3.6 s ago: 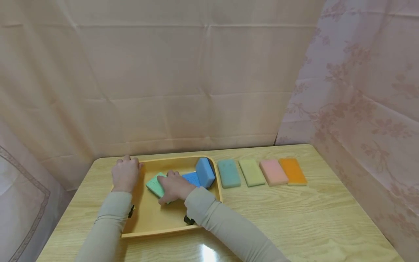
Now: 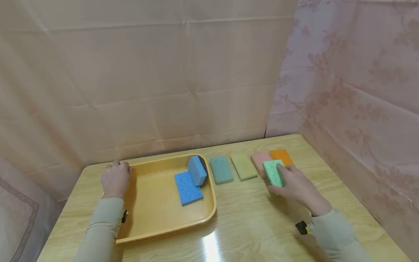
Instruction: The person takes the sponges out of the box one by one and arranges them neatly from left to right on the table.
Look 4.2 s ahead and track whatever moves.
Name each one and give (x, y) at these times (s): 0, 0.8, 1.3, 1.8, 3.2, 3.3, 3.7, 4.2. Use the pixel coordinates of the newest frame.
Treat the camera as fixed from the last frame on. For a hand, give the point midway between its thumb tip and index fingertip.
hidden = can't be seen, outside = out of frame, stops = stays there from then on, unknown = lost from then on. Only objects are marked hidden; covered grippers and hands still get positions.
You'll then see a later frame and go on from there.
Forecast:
light green sponge: (277, 175) (284, 187) (283, 190) stops
right hand: (274, 175) (280, 186) (279, 189) (279, 190) (265, 178) (263, 177) (249, 173) (222, 170)

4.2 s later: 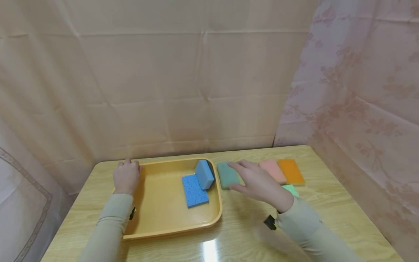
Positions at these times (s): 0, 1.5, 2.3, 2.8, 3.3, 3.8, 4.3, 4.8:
blue sponge with dark scouring pad: (205, 175) (205, 174) (204, 175) (202, 173) (199, 172) (197, 173) stops
right hand: (229, 175) (207, 174) (202, 173) (198, 174) (199, 172) (196, 170) stops

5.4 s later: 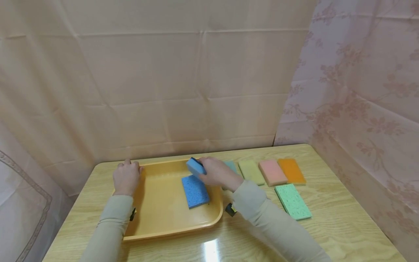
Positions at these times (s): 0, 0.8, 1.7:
blue sponge with dark scouring pad: (197, 169) (207, 165) hidden
right hand: (198, 167) (208, 163) unknown

